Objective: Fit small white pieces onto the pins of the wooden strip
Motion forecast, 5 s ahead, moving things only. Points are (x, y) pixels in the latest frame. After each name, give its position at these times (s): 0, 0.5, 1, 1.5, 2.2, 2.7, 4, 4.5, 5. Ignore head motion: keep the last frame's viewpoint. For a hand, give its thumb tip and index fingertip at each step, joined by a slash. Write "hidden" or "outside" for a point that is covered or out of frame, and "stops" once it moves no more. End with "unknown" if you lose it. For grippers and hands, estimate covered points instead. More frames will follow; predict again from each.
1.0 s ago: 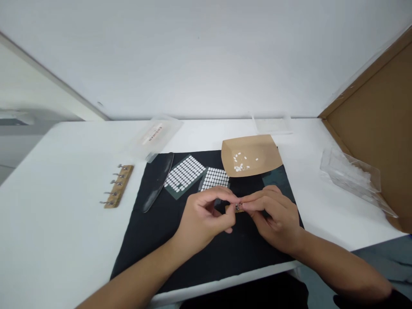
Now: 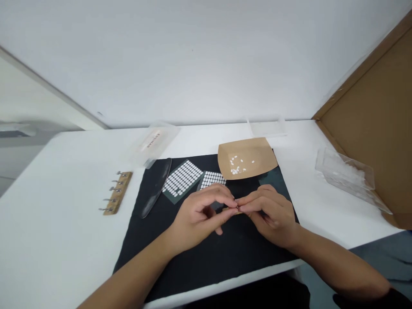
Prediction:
small metal pin with white tip: (238, 207) (235, 208) (234, 207) (235, 213) (236, 211) (237, 209) (260, 175) (252, 206) (253, 204)
left hand: (235, 213)/(238, 208) (237, 215)/(237, 209) (236, 214)/(237, 208) (233, 214)/(235, 214) (230, 213)/(235, 215) (229, 210)/(235, 211) (236, 204)/(238, 195) (241, 221)/(243, 197) (238, 213)/(243, 194)
right hand: (243, 207)/(242, 215) (242, 209)/(235, 211) (242, 208)/(234, 209) (238, 211)/(234, 211) (235, 218)/(238, 211) (236, 213)/(240, 190) (259, 179)/(259, 168) (255, 205)/(250, 207) (249, 205)/(249, 205)

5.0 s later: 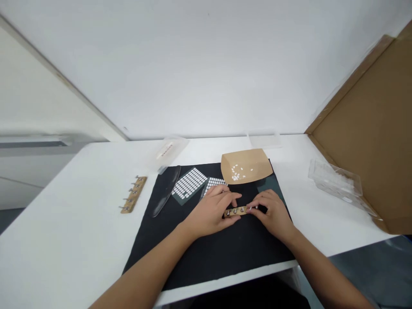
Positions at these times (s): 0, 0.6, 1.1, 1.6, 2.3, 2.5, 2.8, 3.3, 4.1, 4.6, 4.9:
small metal pin with white tip: (251, 208) (253, 207) (255, 207) (265, 198) (236, 202) (237, 204) (240, 205) (240, 207) (238, 204) (238, 201) (235, 203)
left hand: (237, 215)/(242, 197) (236, 215)/(241, 199) (236, 216)/(239, 200) (237, 217)/(239, 203) (234, 206)/(235, 202) (236, 208)/(238, 203) (237, 209)/(239, 206) (235, 206)/(238, 206) (235, 206)/(238, 202) (234, 204)/(239, 202) (234, 204)/(233, 208)
right hand: (248, 209)/(247, 208) (251, 208)/(249, 209) (251, 209)/(250, 204) (261, 198)/(261, 201) (237, 200)/(239, 204) (239, 203)/(242, 206) (239, 205)/(243, 207) (233, 213)/(240, 209) (241, 204)/(238, 206) (244, 200)/(239, 203) (244, 201)/(237, 204)

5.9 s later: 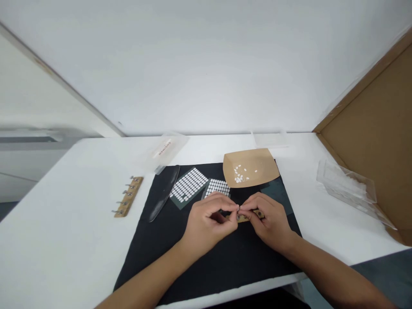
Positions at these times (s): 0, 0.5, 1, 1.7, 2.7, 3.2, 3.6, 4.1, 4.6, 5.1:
small metal pin with white tip: (238, 211) (239, 211) (237, 214) (236, 215) (240, 215) (241, 218) (241, 214) (241, 213) (244, 208) (257, 190)
left hand: (236, 211)/(239, 213) (238, 210)/(238, 214) (236, 212)/(232, 217) (236, 216)/(235, 214) (239, 217)/(242, 213) (238, 220)/(244, 219) (238, 218)/(243, 221) (235, 219)/(242, 219) (233, 209)/(237, 211) (228, 178)/(233, 175)
right hand: (243, 209)/(242, 213) (246, 207)/(242, 212) (244, 210)/(240, 214) (240, 214)/(240, 218) (242, 214)/(242, 216) (240, 219)/(240, 217) (240, 221)/(240, 212) (239, 219)/(238, 216) (243, 215)/(242, 211) (256, 193)/(257, 194)

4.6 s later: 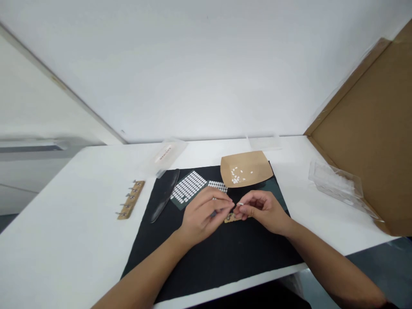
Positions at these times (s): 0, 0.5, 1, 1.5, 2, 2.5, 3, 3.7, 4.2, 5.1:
small metal pin with white tip: (240, 204) (252, 188) (259, 209) (259, 210) (257, 212) stops
left hand: (230, 205)/(233, 206) (225, 178)/(229, 176) (240, 228)/(242, 206) (238, 220)/(239, 209) (238, 221)/(239, 209) (238, 221)/(238, 209) (238, 219)/(238, 211) (213, 195)/(222, 196) (179, 176)/(176, 180) (167, 169)/(147, 163)
right hand: (239, 209)/(238, 207) (251, 190)/(252, 192) (258, 210)/(259, 212) (257, 211)/(259, 212) (255, 214)/(256, 214) (255, 213)/(258, 214) (258, 220)/(257, 206) (329, 178)/(329, 177) (318, 162)/(320, 165) (254, 133)/(252, 132)

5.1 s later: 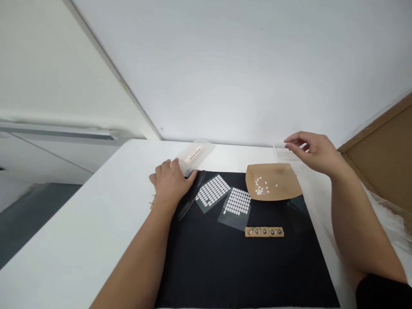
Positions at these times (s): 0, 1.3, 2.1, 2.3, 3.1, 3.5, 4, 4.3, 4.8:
clear hinged plastic box with pink label: (192, 157) (242, 184) (248, 188) (247, 188) (249, 182) (245, 179) (246, 185) (246, 180) (233, 188)
left hand: (195, 169)/(178, 161) (240, 200)/(225, 161) (244, 207)/(231, 171) (244, 207)/(230, 170) (240, 201)/(223, 171) (244, 200)/(218, 168) unknown
right hand: (289, 145)/(285, 144) (253, 201)/(241, 159) (257, 206)/(249, 168) (258, 206)/(249, 168) (263, 203)/(251, 158) (262, 195)/(254, 148) (240, 182)/(254, 144) (239, 187)/(251, 139) (229, 206)/(232, 149)

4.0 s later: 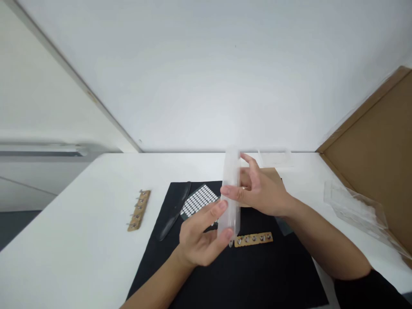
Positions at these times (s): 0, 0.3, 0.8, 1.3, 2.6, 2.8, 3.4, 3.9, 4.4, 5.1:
clear hinged plastic box with pink label: (230, 196) (230, 190) (217, 201) (212, 194) (219, 207) (220, 201) (224, 191) (223, 193) (227, 185) (208, 169)
right hand: (223, 194)/(238, 152) (222, 199)/(234, 148) (213, 220)/(215, 160) (229, 213)/(206, 197) (214, 195)/(216, 164) (213, 196)/(224, 159) (213, 191)/(231, 157) (216, 182)/(229, 158) (237, 158)/(230, 161) (211, 149)/(210, 147)

